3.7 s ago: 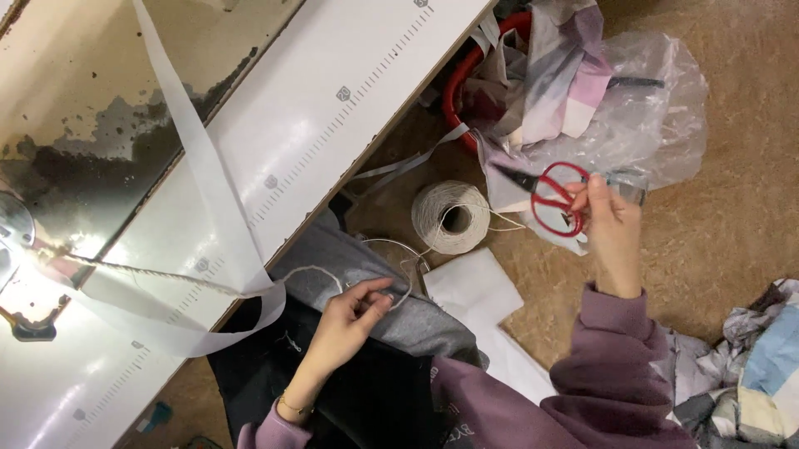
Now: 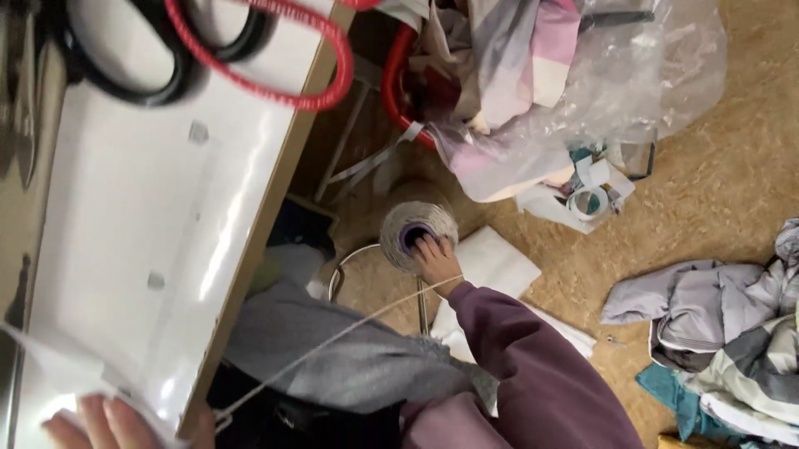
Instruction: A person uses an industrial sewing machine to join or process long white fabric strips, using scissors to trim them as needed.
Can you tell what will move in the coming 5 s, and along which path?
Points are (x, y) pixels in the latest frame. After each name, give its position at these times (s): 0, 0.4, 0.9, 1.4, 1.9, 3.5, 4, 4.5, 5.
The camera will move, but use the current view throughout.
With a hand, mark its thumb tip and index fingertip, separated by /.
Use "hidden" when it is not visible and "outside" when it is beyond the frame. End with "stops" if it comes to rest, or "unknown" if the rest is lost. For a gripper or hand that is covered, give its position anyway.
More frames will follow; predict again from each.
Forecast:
long white fabric strip: (87, 370) (87, 370) (87, 370) (87, 370) (87, 370) (87, 370) (87, 370) (253, 411) outside
white cord: (312, 353) (273, 392) (247, 431) outside outside outside outside outside outside
left hand: (198, 395)/(129, 413) (209, 439)/outside outside outside outside outside outside outside outside
right hand: (418, 272)/(412, 247) (472, 277)/(467, 276) (465, 240)/(462, 240) (433, 265)/(431, 265) (381, 241)/(390, 227) (375, 212)/(371, 195) outside/(235, 441) outside/(219, 446) outside

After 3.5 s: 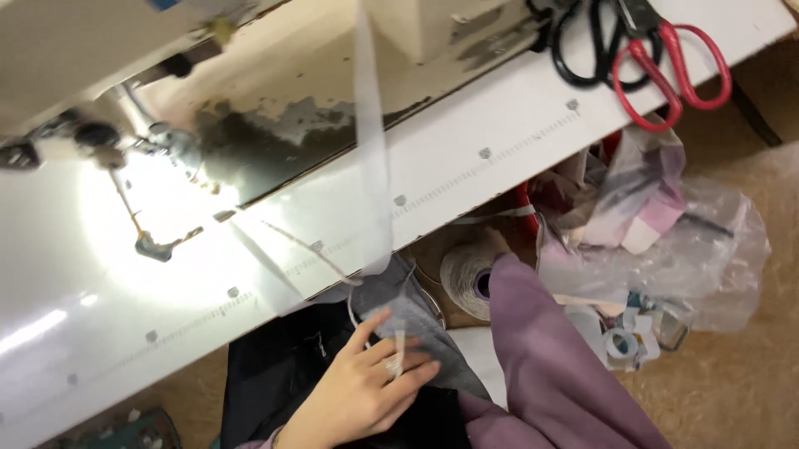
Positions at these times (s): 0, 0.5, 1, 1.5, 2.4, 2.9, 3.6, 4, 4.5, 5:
long white fabric strip: (375, 256) (375, 256) (348, 314) (317, 392) outside outside outside outside outside outside
white cord: (353, 312) (318, 339) (334, 287) (295, 355) (329, 393) (332, 433) outside outside outside (311, 416)
left hand: (423, 381)/(435, 368) (364, 407)/(379, 376) (311, 357)/(315, 336) (320, 403)/(319, 394) (142, 269)/(151, 265) (205, 225)/(210, 220) (185, 203)/(190, 186) (182, 199)/(191, 181) (166, 194)/(176, 182) (116, 180)/(118, 158)
right hand: (471, 243)/(473, 230) (348, 302)/(376, 293) (365, 305)/(387, 280) outside/(294, 391) outside unknown

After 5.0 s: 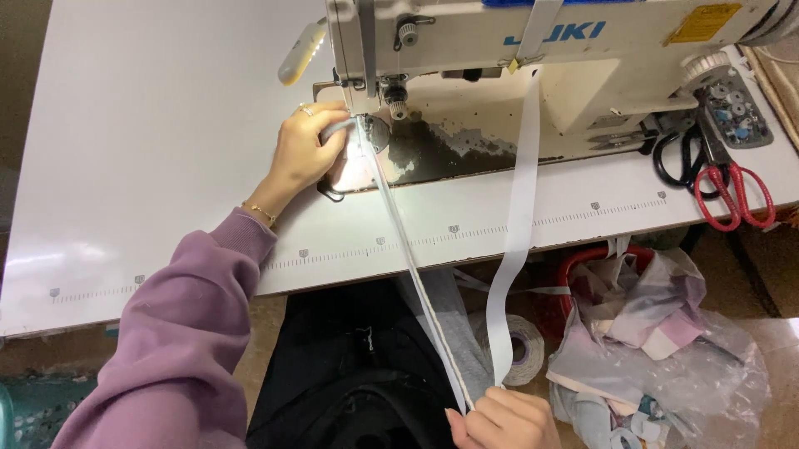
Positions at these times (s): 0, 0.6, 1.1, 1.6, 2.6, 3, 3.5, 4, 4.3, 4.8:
red-handled scissors: (727, 177) (727, 177) (727, 177) (727, 177) (727, 177) (716, 160) (722, 180) (673, 255) (469, 205) (473, 228)
long white fabric strip: (489, 402) (487, 394) (431, 334) (425, 326) (433, 330) (422, 334) (430, 318) (429, 309) (423, 303) (414, 301)
white cord: (443, 343) (417, 323) (412, 289) (387, 195) (424, 296) (420, 294) (427, 292) (416, 293) (411, 287) (405, 288)
left hand: (338, 133)/(348, 119) (340, 136)/(355, 128) (370, 188)/(370, 163) (382, 194)/(357, 137) (373, 177)/(351, 179) (378, 201)/(368, 208) (377, 205)/(359, 193) (374, 208)/(381, 205) (362, 204)/(373, 202) (367, 225)/(373, 209)
right hand: (452, 405)/(493, 442) (432, 422)/(472, 434) (388, 248)/(392, 224) (367, 236)/(378, 212) (544, 202)/(543, 199) (728, 165)/(739, 147) (726, 202)/(742, 171) (693, 252)/(643, 246) (451, 188)/(453, 239) (453, 228)/(481, 252)

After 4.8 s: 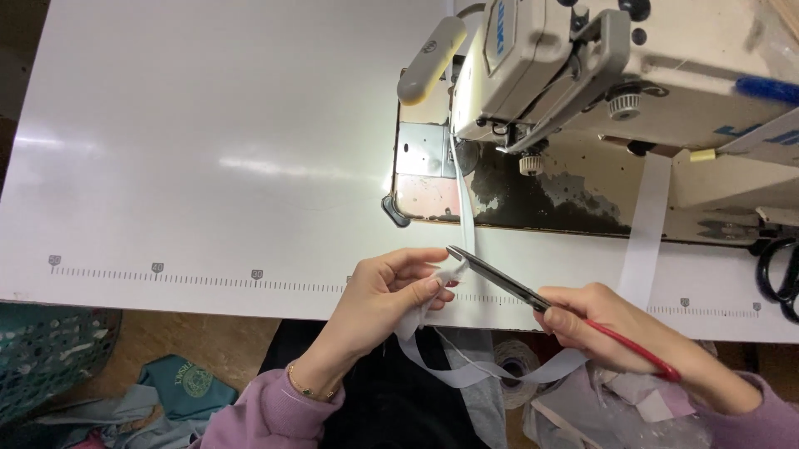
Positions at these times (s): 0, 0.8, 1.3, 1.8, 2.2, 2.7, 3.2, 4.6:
red-handled scissors: (562, 317) (528, 351) (529, 322) (532, 320) (517, 304) (531, 360) (543, 444) outside
long white fabric strip: (468, 374) (459, 392) (466, 380) (459, 386) (463, 386) (443, 397) (534, 380) (540, 419)
white cord: (456, 349) (456, 351) (456, 351) (456, 351) (453, 356) (443, 360) (450, 348) hidden
left hand: (440, 282)/(445, 256) (429, 238)/(433, 209) (454, 201)/(437, 156) (435, 247)/(410, 269) (422, 292)/(439, 308) (397, 327)/(420, 334) (498, 397)/(502, 416) (458, 367)/(468, 349)
right hand: (541, 312)/(558, 339) (491, 352)/(533, 363) (493, 312)/(532, 338) (504, 306)/(500, 321) (496, 290)/(487, 331) (517, 362)/(490, 366) (539, 448)/outside (493, 391)/(490, 369)

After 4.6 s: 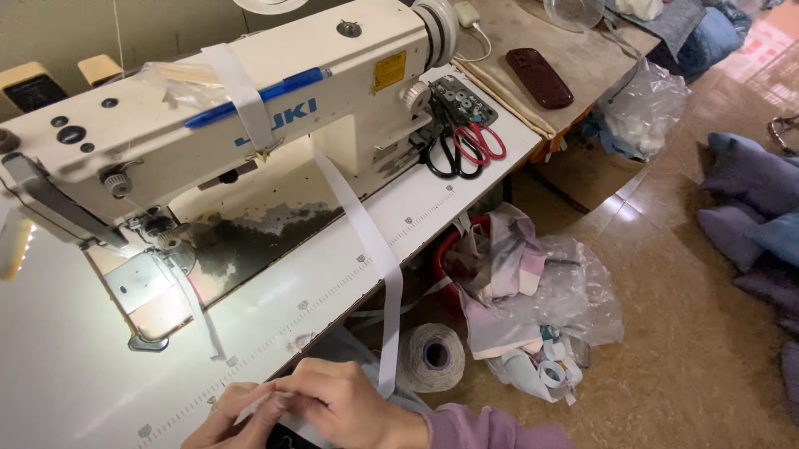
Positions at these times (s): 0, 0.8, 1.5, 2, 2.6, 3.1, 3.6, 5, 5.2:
long white fabric strip: (387, 374) (317, 444) (309, 434) (315, 426) (293, 408) (269, 387) (255, 386) (249, 375) (251, 365)
white cord: hidden (327, 322) (358, 275) (326, 334) (272, 403) (280, 347) (283, 345) (273, 338) (252, 307)
left hand: (279, 402)/(271, 383) (244, 389)/(252, 372) (197, 417)/(200, 400) (194, 412)/(200, 395) (203, 411)/(202, 394) (190, 361)/(170, 343) (205, 347)/(193, 326) (186, 351)/(197, 336) (169, 326)/(174, 323)
right hand: (283, 396)/(270, 383) (278, 372)/(271, 369) (338, 270)/(331, 293) (288, 348)/(305, 346) (224, 384)/(223, 381) (217, 332)/(215, 332) (224, 334)/(224, 332) (214, 320)/(206, 315) (197, 288)/(188, 285)

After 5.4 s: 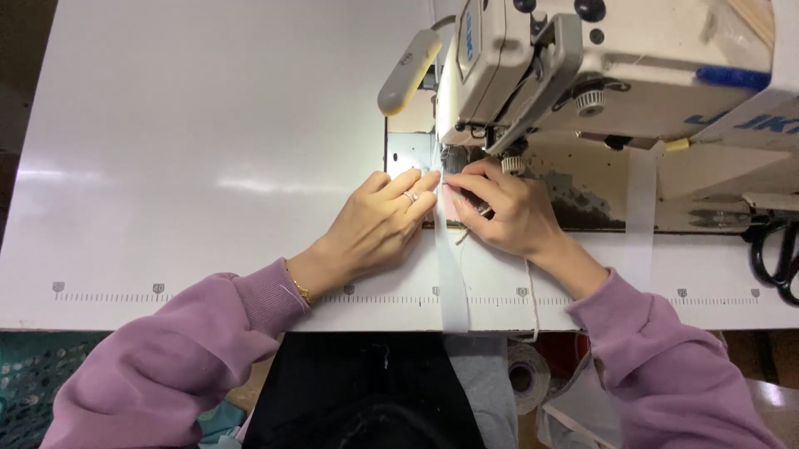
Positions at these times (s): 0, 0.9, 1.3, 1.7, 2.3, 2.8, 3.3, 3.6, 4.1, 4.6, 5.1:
long white fabric strip: (454, 306) (464, 296) (466, 294) (465, 295) (471, 299) (468, 274) stops
white cord: (464, 236) (529, 281) (531, 278) (533, 282) (528, 270) (533, 302) (595, 343) (569, 349) (527, 295) (519, 287) (515, 287)
metal tweezers: (718, 220) (718, 220) (718, 220) (718, 220) (718, 220) (718, 220) (718, 220) (718, 220) (729, 213) (552, 281) (531, 273)
left hand: (424, 209)/(424, 208) (432, 209)/(431, 196) (427, 212)/(430, 198) (426, 207)/(427, 198) (469, 213)/(466, 221) (519, 317)/(517, 316) (487, 447)/(503, 361) (578, 388)/(585, 387) (528, 321)/(539, 320) (520, 315)/(533, 314) (514, 314)/(528, 311)
right hand: (455, 198)/(448, 185) (452, 194)/(449, 172) (454, 192)/(452, 169) (469, 186)/(483, 190) (497, 187)/(490, 196) (558, 300)/(571, 296) (615, 364)/(623, 352) (603, 341)/(616, 334) (751, 243)/(732, 212) (553, 285)/(557, 253) (534, 276)/(550, 271)

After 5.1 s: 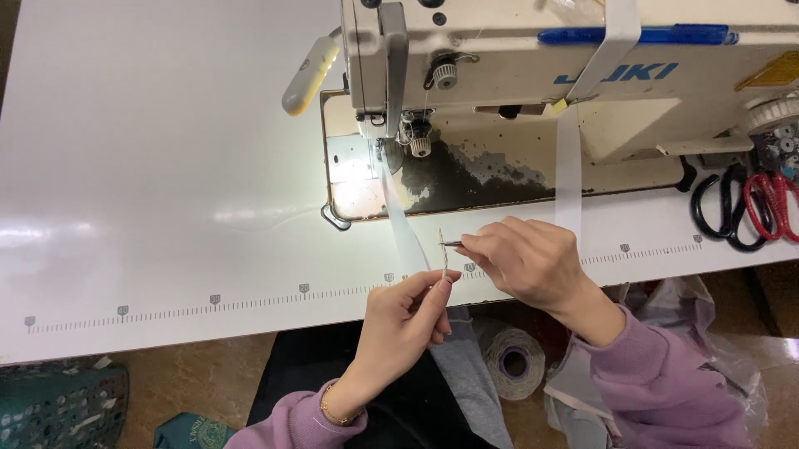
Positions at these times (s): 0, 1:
long white fabric strip: (412, 256) (393, 278)
white cord: (444, 259) (420, 261)
metal tweezers: (458, 244) (388, 176)
left hand: (445, 284)/(462, 281) (376, 185)/(371, 192)
right hand: (460, 247)/(472, 239) (393, 175)/(411, 173)

